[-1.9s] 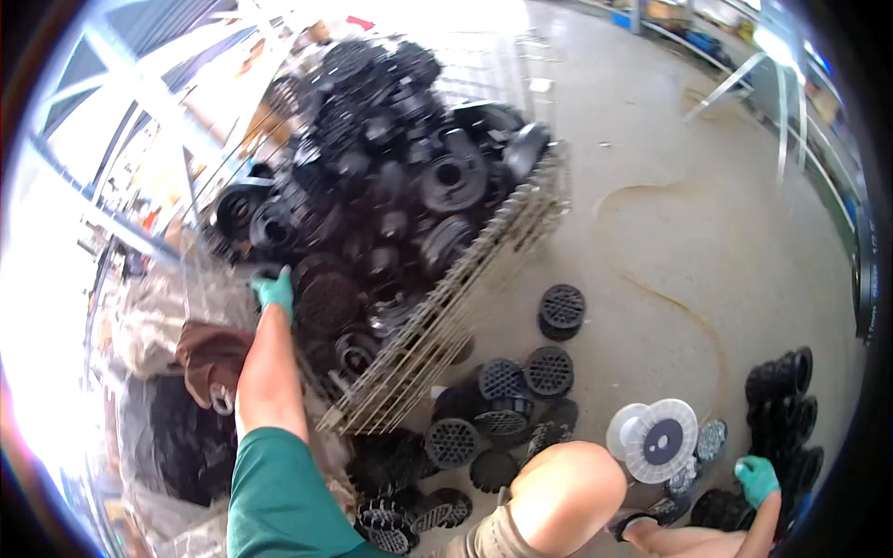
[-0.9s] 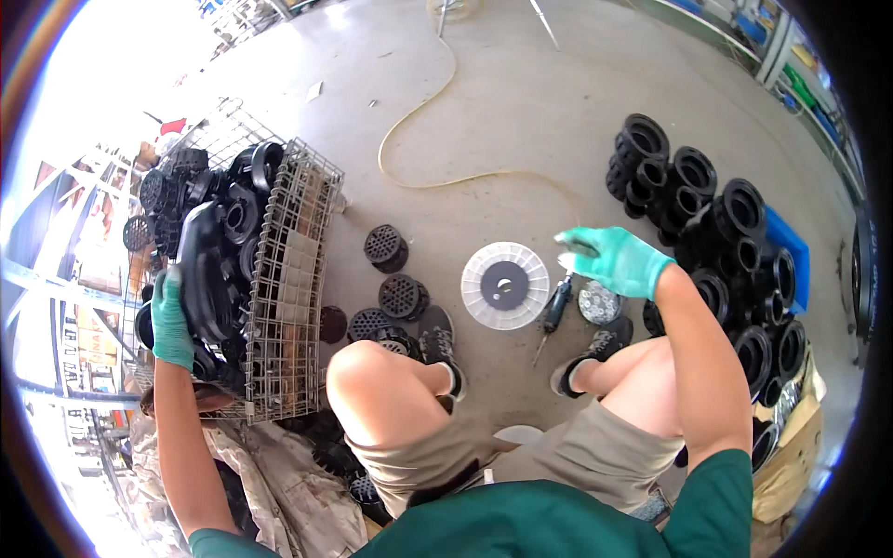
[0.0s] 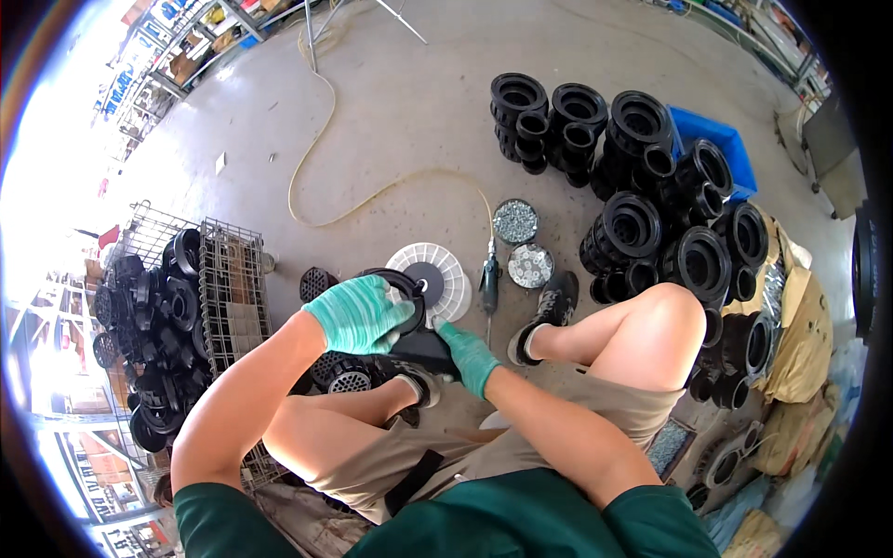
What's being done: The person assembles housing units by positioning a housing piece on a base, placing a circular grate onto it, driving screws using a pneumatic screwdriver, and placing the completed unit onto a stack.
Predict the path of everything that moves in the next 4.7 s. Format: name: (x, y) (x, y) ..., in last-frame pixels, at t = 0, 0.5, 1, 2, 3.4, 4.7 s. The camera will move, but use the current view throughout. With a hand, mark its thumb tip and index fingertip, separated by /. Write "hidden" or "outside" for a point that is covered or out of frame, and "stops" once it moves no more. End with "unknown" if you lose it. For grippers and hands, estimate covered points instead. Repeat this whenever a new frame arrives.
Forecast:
black plastic pump housing: (407, 324) (429, 296) stops
left hand: (394, 330)/(406, 308) (410, 305)/(431, 294) (355, 282)/(353, 252) (332, 424)/(335, 416) (355, 266)/(345, 240) (377, 275)/(369, 244)
right hand: (435, 320)/(428, 337) (444, 317)/(451, 321) (458, 318)/(456, 323) (530, 261)/(525, 252) (527, 228)/(527, 222) (528, 234)/(530, 226)

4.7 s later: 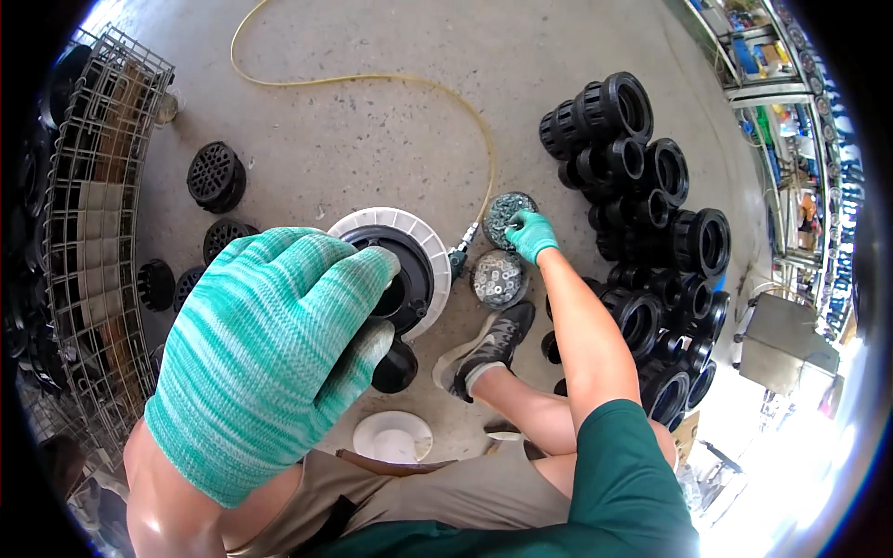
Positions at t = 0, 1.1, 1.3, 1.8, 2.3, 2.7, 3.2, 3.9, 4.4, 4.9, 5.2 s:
handful of silver screws and washers: hidden (445, 389) (403, 369) (314, 284) (325, 253) (357, 252) (433, 351) (452, 376) (454, 375) (349, 296) (344, 300)
left hand: (368, 339)/(377, 263) (436, 317)/(496, 317) (395, 396)/(448, 296) (303, 303)/(335, 203) (307, 254)/(316, 180) (352, 253)/(367, 180) (426, 344)/(461, 306) (425, 355)/(473, 308) (449, 369)/(473, 324) (343, 284)/(376, 276) (317, 261)/(367, 244)
right hand: (508, 230)/(513, 222) (498, 413)/(486, 343) (556, 240)/(547, 222) (490, 289)/(491, 259) (491, 284)/(491, 270) (507, 272)/(504, 268) (549, 294)/(540, 286) (491, 388)/(491, 339) (547, 263)/(549, 245) (499, 286)/(500, 268) (480, 276)/(485, 264)

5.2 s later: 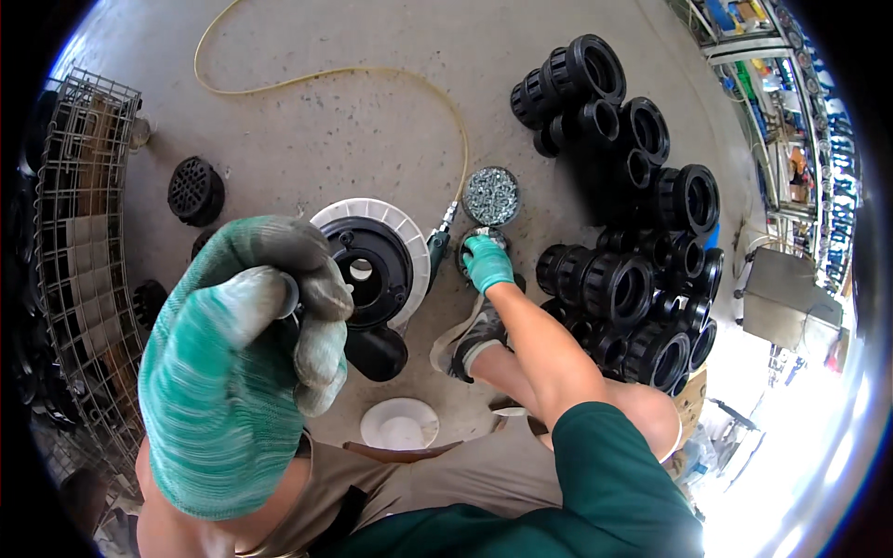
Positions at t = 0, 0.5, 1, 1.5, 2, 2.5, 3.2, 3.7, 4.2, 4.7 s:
handful of silver screws and washers: (289, 296) (358, 348) (422, 389) (417, 337) (422, 354) (432, 364) (427, 355) (429, 346) hidden hidden
left hand: (257, 263)/(307, 240) (261, 231)/(329, 299) (416, 356)/(486, 310) (374, 364)/(412, 303) (383, 376)/(417, 319) (399, 371)/(423, 321) (376, 349)/(409, 304) (423, 370)/(412, 305) (81, 409)/(133, 316) (188, 452)/(196, 446)
right hand: (466, 255)/(469, 243) (497, 255)/(501, 244) (534, 376)/(535, 348) (452, 332)/(438, 286) (434, 366)/(412, 314) (471, 380)/(416, 331) (471, 387)/(435, 347) (478, 358)/(451, 282) (485, 379)/(455, 286) (516, 250)/(501, 210)

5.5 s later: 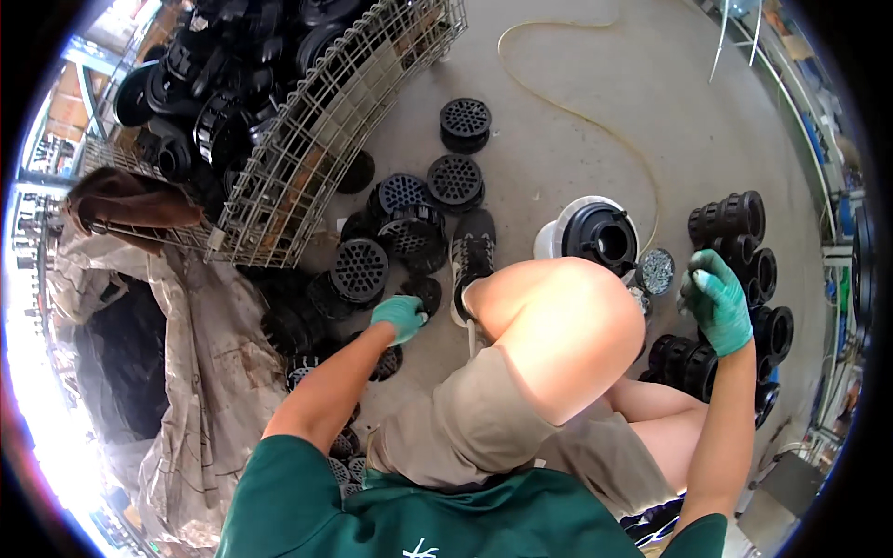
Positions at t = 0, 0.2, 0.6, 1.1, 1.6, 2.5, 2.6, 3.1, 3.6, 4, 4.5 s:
round black perforated grate: (420, 294) (396, 284) (686, 189) (618, 251) (602, 240) (605, 240) (605, 240) (598, 239) (598, 239) (597, 237) (626, 240)
left hand: (416, 314)/(412, 313) (384, 272)/(387, 275) (560, 136)/(573, 123) (595, 216)/(597, 210) (574, 198)/(573, 197) (566, 187)/(561, 186) (568, 181)/(569, 183) (567, 224)/(554, 216) (567, 222)/(558, 215) (568, 220)/(559, 215) (632, 248)/(632, 245)
right hand: (700, 271)/(692, 260) (696, 256)/(681, 242) (692, 235)/(669, 214) (651, 264)/(645, 255) (644, 260)/(638, 255) (646, 256)/(643, 252) (654, 253)/(649, 249) (628, 267)/(626, 265) (627, 266)/(628, 265) (625, 267)/(626, 265) (672, 268)/(652, 252)

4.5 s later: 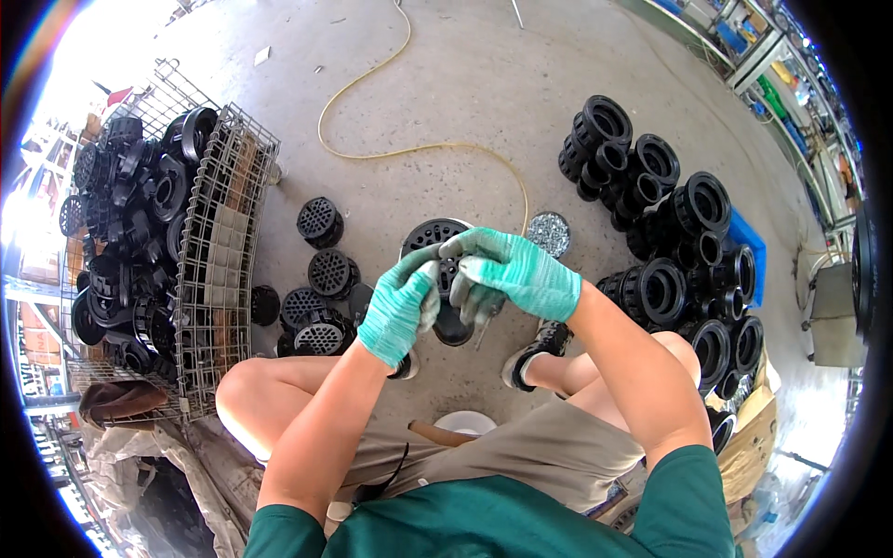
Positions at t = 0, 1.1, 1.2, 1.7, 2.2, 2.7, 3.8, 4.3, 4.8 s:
pneumatic screwdriver: (494, 291) (494, 291) (494, 291) (538, 212) (580, 129) (555, 112) (547, 122) (507, 143) (497, 152)
silver screw with washer: (458, 261) (403, 226) (369, 216) (367, 196) (414, 209) (421, 220) (418, 216) (432, 222) (440, 231)
left hand: (434, 263)/(444, 256) (402, 233)/(403, 223) (368, 219)/(370, 216) (355, 197)/(353, 193) (399, 212)/(407, 216) (415, 215)/(422, 223) (418, 213)/(419, 218) (427, 236)/(425, 226) (433, 233)/(427, 227)
right hand: (469, 259)/(452, 255) (514, 195)/(507, 200) (515, 247)/(517, 250) (525, 295)/(523, 303) (573, 138)/(564, 137) (547, 88)/(547, 70) (537, 92)/(537, 93) (469, 141)/(478, 121) unknown

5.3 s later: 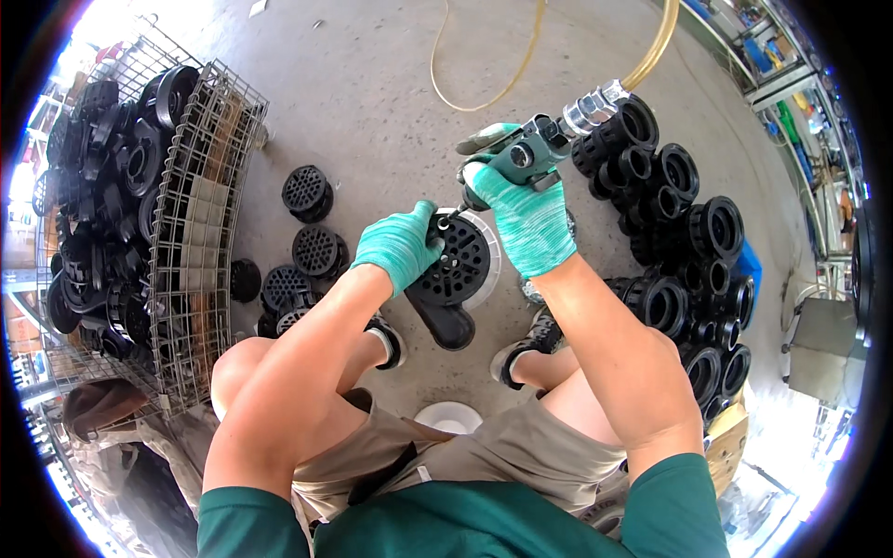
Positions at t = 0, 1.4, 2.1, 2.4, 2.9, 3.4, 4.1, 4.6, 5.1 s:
pneumatic screwdriver: (519, 159) (569, 130) (506, 208) (480, 226) (540, 187) (542, 188) (534, 194) (539, 200) (549, 219)
handful of silver screws and washers: hidden hidden (468, 220) (472, 221) (479, 223) (486, 218) (488, 225) (489, 228) (495, 223)
left hand: (441, 242)/(426, 214) (413, 209)/(418, 205) (470, 213)/(473, 194) (474, 217)/(480, 200) (471, 224)/(480, 204) (473, 219)/(475, 202) (479, 218)/(483, 208) (485, 224)/(485, 216) (483, 229)/(485, 218)
right hand: (470, 171)/(478, 141) (514, 140)/(515, 107) (493, 240)/(497, 204) (482, 247)/(483, 205) (508, 214)/(517, 184) (508, 216)/(520, 188) (501, 229)/(509, 198) (501, 232)/(511, 211) (514, 219)/(506, 209)

